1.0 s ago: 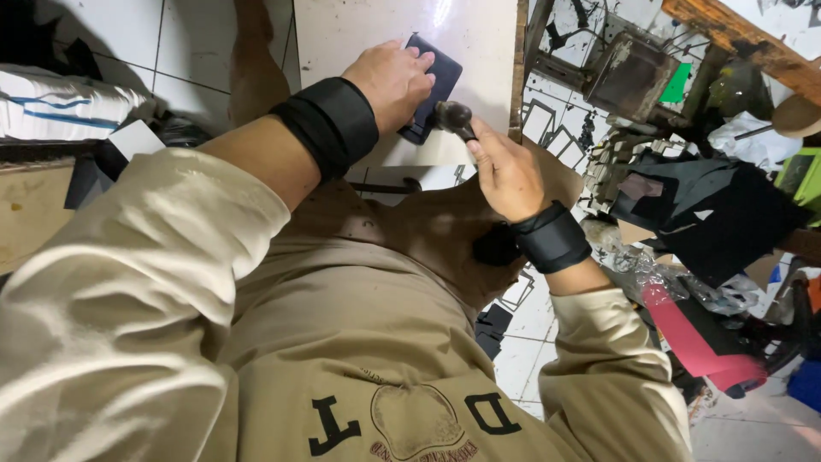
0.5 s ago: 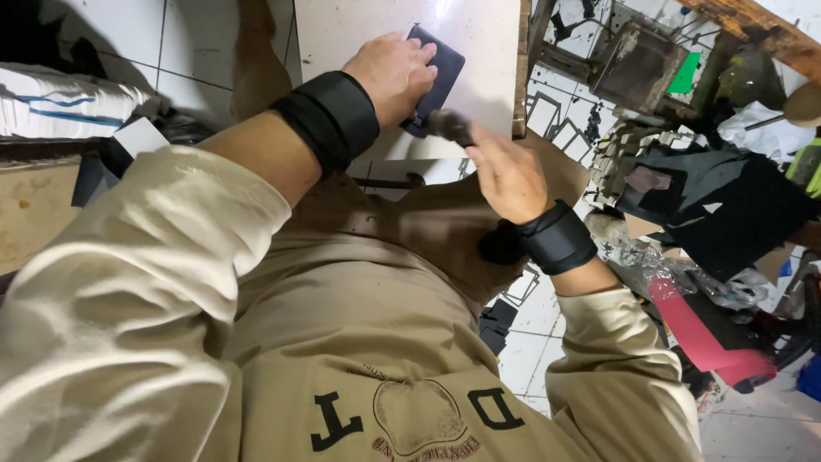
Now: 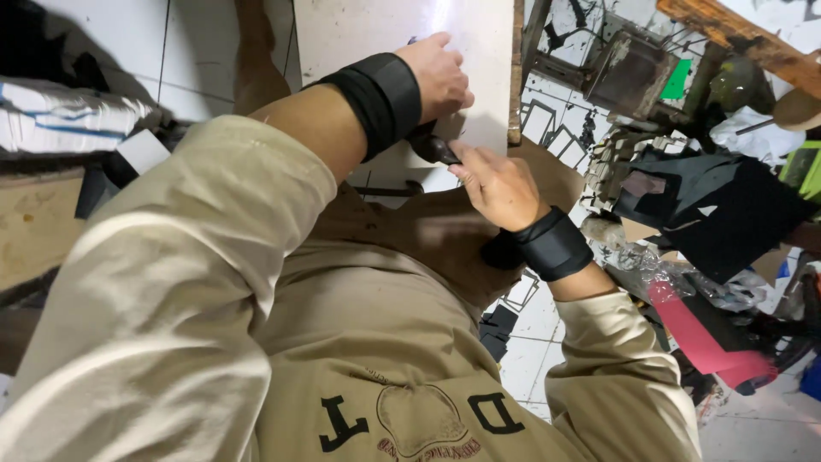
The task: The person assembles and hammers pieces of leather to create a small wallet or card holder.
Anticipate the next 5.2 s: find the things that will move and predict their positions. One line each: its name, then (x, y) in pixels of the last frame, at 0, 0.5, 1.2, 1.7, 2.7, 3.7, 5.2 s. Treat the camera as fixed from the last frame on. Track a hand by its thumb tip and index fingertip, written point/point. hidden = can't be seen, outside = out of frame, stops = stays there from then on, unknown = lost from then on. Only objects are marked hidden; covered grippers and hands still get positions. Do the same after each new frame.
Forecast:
dark leather card holder: (426, 103) (424, 119) (403, 130) (401, 130) (388, 124) (426, 103) (424, 98)
small metal hammer: (443, 153) (500, 116) (469, 117) (451, 131) (466, 140) (490, 76) (451, 154)
left hand: (440, 113)/(444, 105) (453, 99)/(474, 93) (391, 116)/(400, 105) (390, 144)/(405, 103) (408, 113)/(390, 101) (406, 128)/(425, 100) (409, 105)/(407, 104)
right hand: (457, 167)/(454, 143) (509, 141)/(509, 119) (480, 140)/(480, 112) (462, 149)/(459, 124) (472, 161)/(470, 139) (493, 99)/(496, 72) (465, 164)/(461, 145)

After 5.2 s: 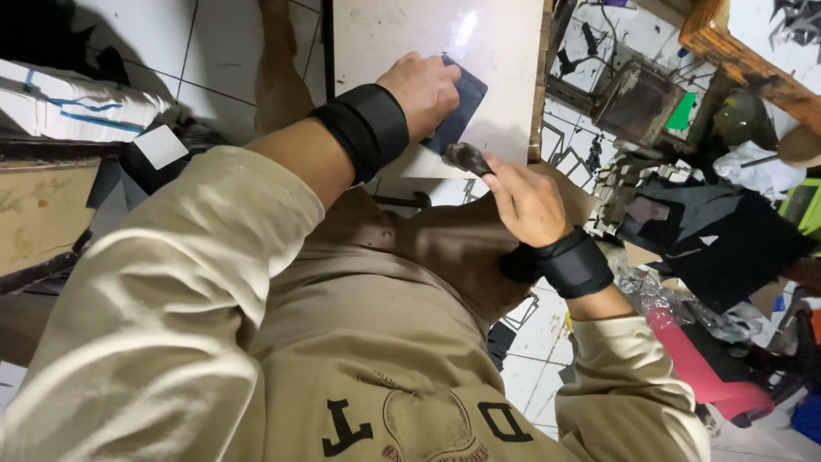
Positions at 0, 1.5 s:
dark leather card holder: (450, 105) (450, 126)
small metal hammer: (475, 163) (530, 110)
left hand: (434, 110)/(433, 110) (435, 119)/(457, 75)
right hand: (488, 174)/(485, 155) (529, 140)/(540, 113)

